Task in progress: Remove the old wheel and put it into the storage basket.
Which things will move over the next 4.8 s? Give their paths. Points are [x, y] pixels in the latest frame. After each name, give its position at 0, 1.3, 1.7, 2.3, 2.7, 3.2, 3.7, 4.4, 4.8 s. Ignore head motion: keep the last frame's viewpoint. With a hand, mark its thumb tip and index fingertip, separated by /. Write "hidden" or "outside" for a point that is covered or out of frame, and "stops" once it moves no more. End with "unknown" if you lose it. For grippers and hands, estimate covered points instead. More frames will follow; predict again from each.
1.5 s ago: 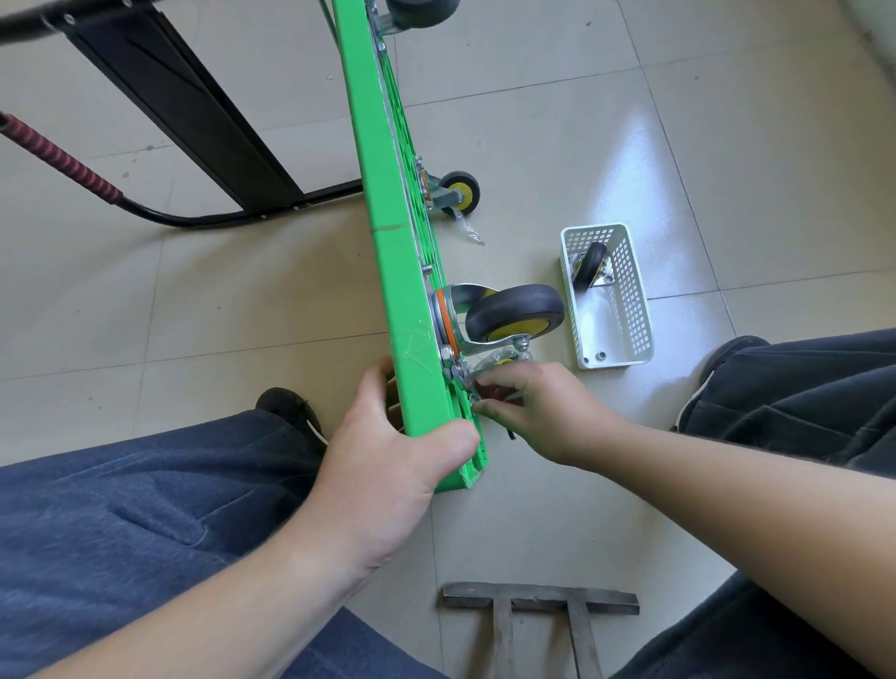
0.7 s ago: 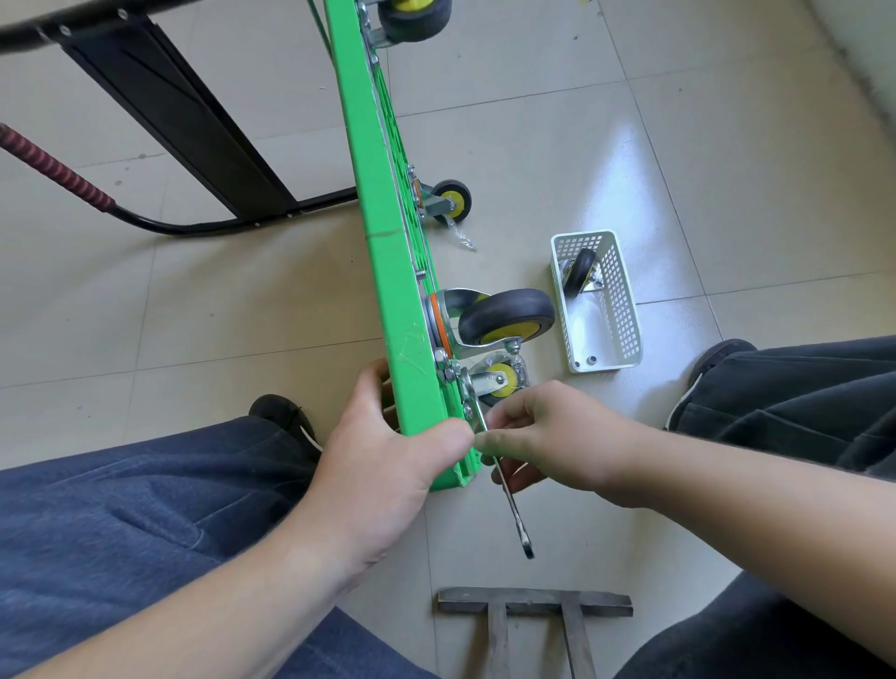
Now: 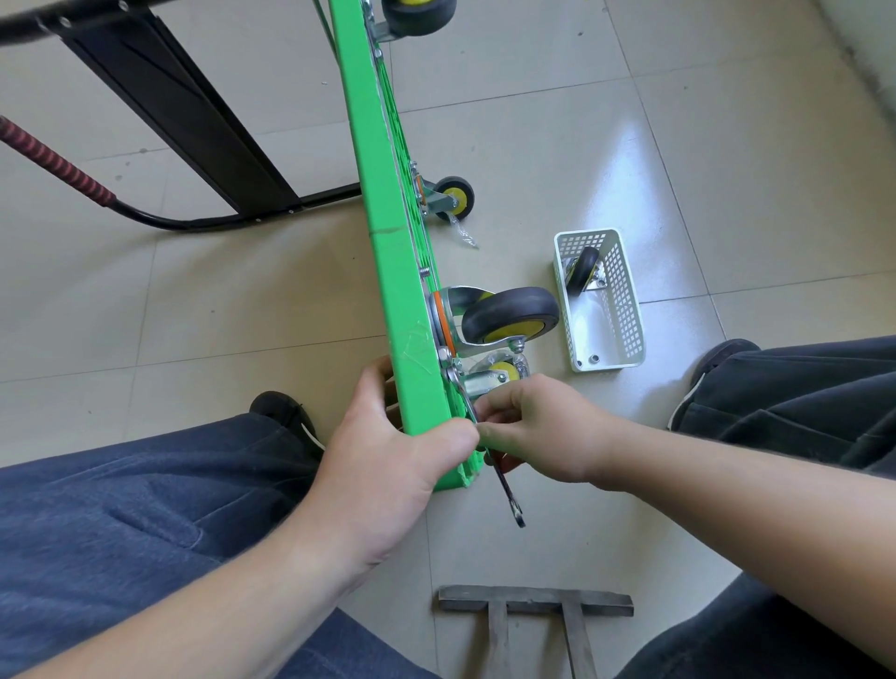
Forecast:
silver open-ended wrench: [489, 448] [503, 458] [490, 461] [482, 408] [477, 392] [501, 450] [490, 448] [473, 390] [499, 432]
right hand: [471, 431]/[484, 447] [477, 431]/[494, 451] [463, 437]/[483, 452] [473, 408]/[494, 414] [480, 405]/[503, 414] [480, 429]/[495, 444] [471, 431]/[481, 446] [470, 401]/[491, 410] [488, 427]/[506, 440]

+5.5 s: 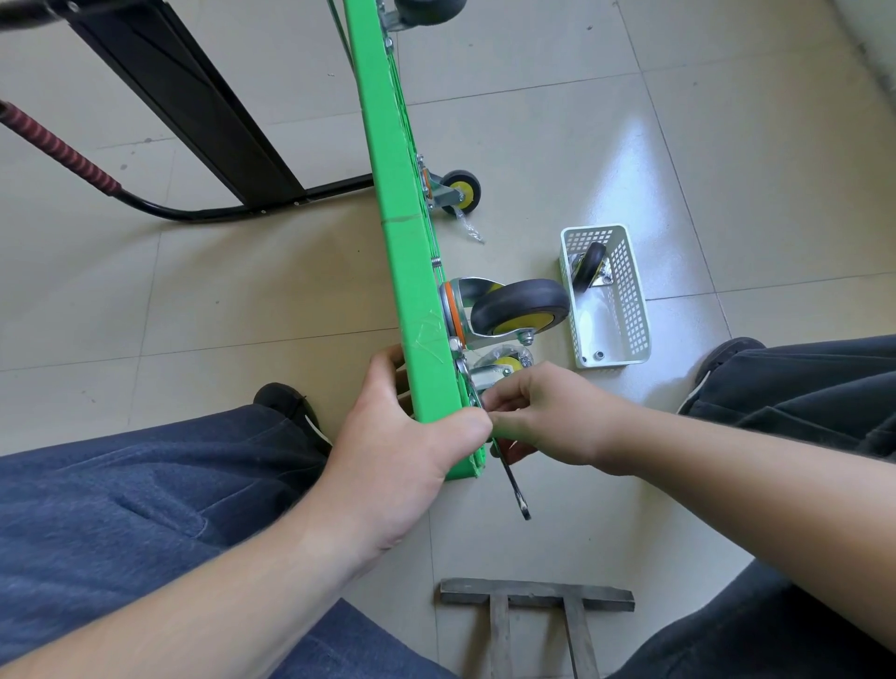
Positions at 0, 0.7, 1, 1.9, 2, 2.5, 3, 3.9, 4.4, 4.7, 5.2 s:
silver open-ended wrench: [494, 440] [478, 378] [505, 416] [500, 437] [498, 425] [479, 390] [506, 436] [489, 436] [475, 380] [487, 399] [607, 430]
right hand: [478, 422]/[486, 437] [476, 391]/[492, 398] [492, 414]/[520, 424] [483, 417]/[499, 434] [486, 414]/[504, 431] [477, 392]/[498, 405] [493, 420]/[513, 439] [478, 415]/[495, 434] [478, 389]/[486, 397] [488, 396]/[499, 403] [598, 420]/[601, 426]

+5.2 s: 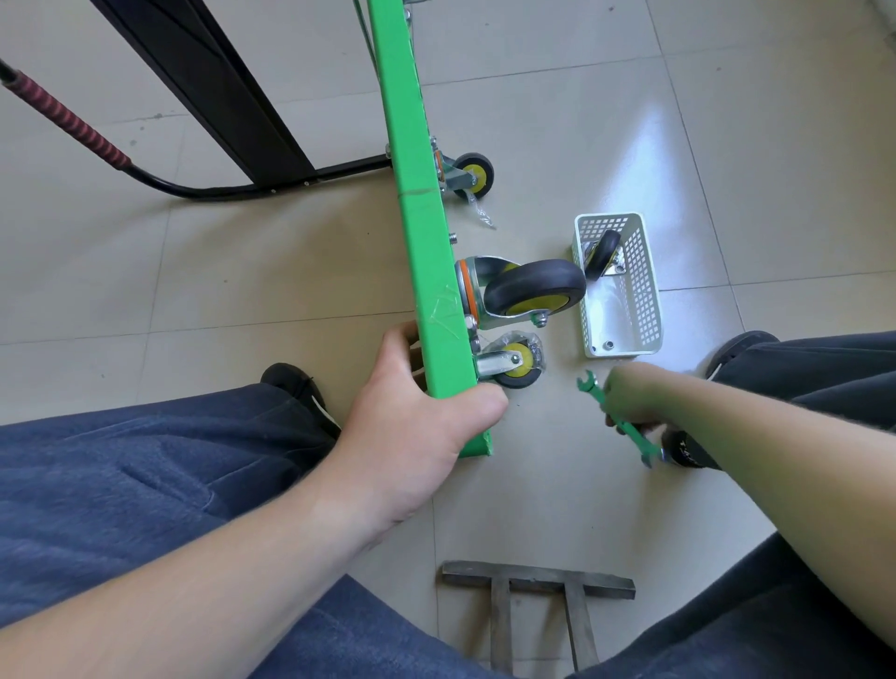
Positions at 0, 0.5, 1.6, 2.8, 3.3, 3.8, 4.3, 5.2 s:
silver open-ended wrench: [619, 417] [643, 347] [634, 340] [634, 318] stops
right hand: [607, 409]/[610, 415] [647, 354]/[636, 350] [649, 355]/[649, 352] [535, 386]/[541, 403] [489, 350]/[486, 373] [462, 337]/[463, 364] [469, 353]/[462, 352] [463, 336]/[464, 369]

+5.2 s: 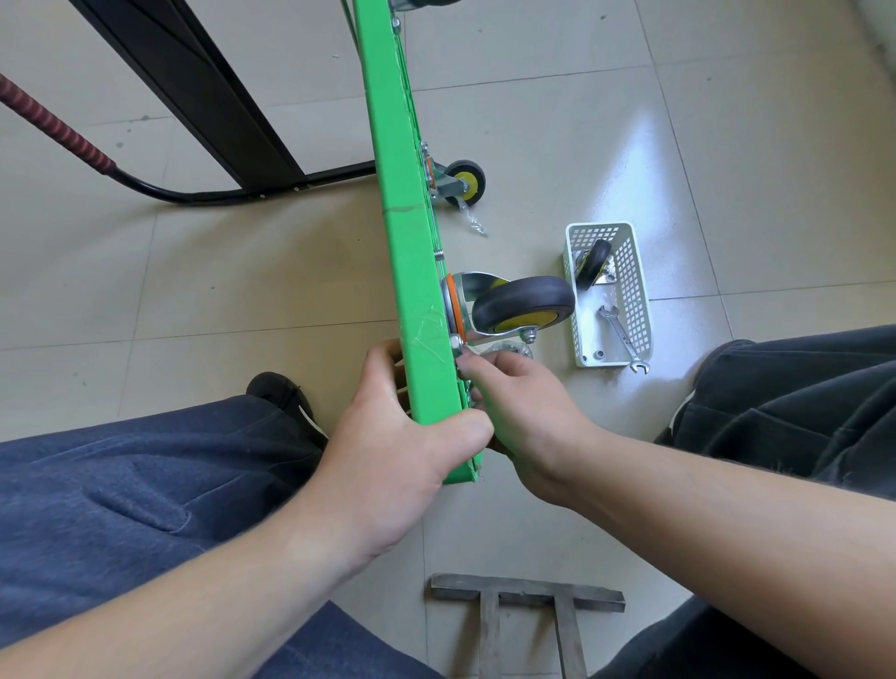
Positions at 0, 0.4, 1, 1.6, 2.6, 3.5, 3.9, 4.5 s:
right hand: [449, 354]/[452, 385] [460, 372]/[449, 365] [454, 365]/[446, 361] [458, 372]/[450, 370] [451, 353]/[461, 381] [454, 368]/[451, 367] [454, 351]/[465, 382] [488, 379]/[479, 393]

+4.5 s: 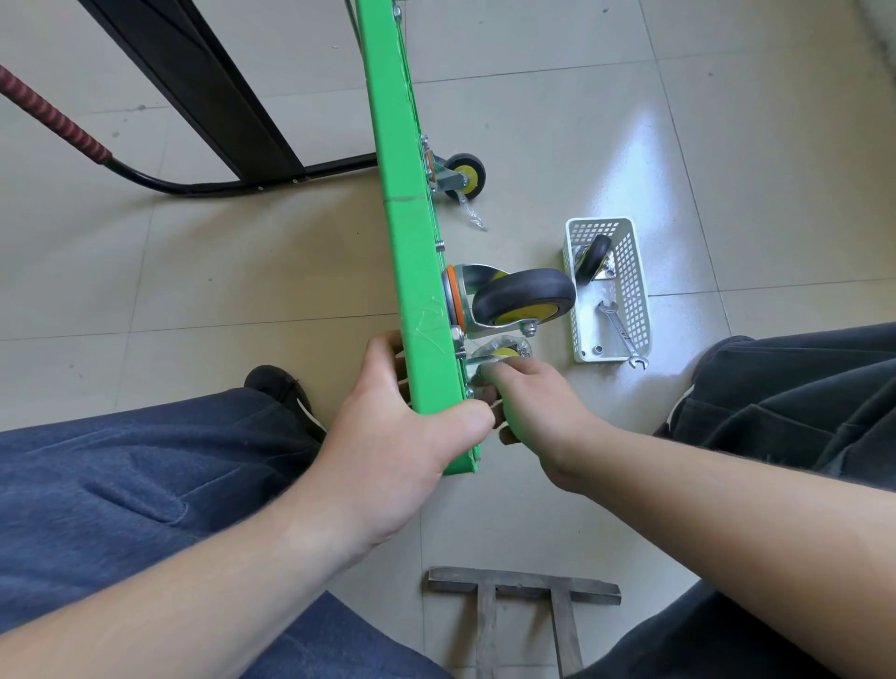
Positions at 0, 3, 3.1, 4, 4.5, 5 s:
silver open-ended wrench: hidden hidden [611, 321] [639, 236] [585, 393] [559, 453]
left hand: [481, 421]/[451, 353] [488, 424]/[465, 337] [482, 419]/[457, 345] [502, 390]/[450, 344] [459, 255]/[436, 263] [444, 243]/[376, 91]

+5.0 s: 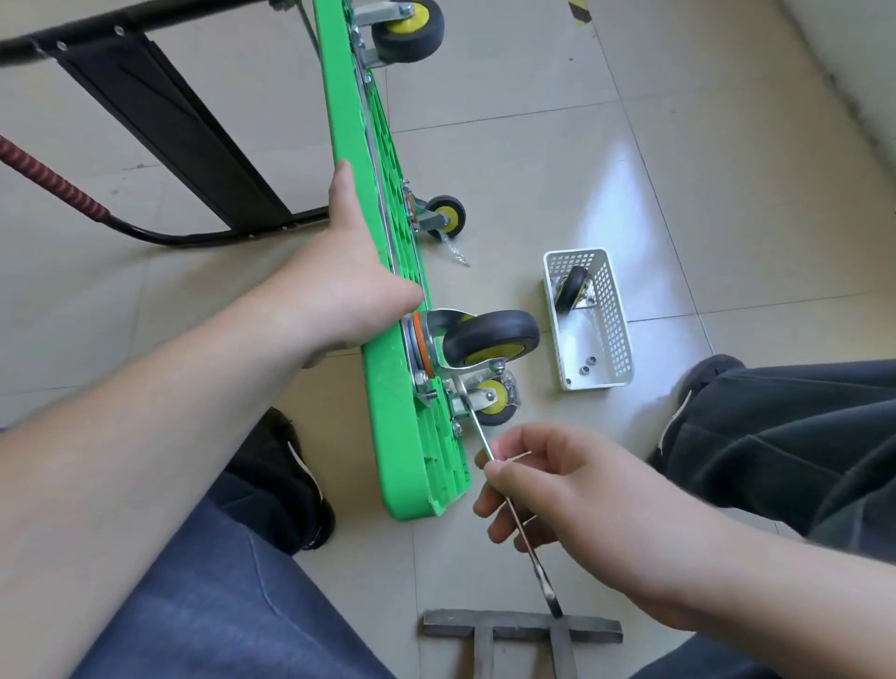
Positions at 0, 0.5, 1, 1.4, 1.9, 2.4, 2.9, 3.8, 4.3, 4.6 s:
silver open-ended wrench: [508, 497] [481, 497] [472, 493] [472, 488] [463, 491] [454, 467] [456, 444] [478, 516] [457, 494] [455, 493]
right hand: [489, 464]/[485, 473] [464, 471]/[469, 481] [456, 468]/[458, 480] [454, 455]/[455, 471] [453, 461]/[454, 476] [448, 461]/[456, 473] [452, 449]/[441, 440] [452, 484]/[463, 512] [435, 463]/[454, 499] [437, 464]/[459, 499]

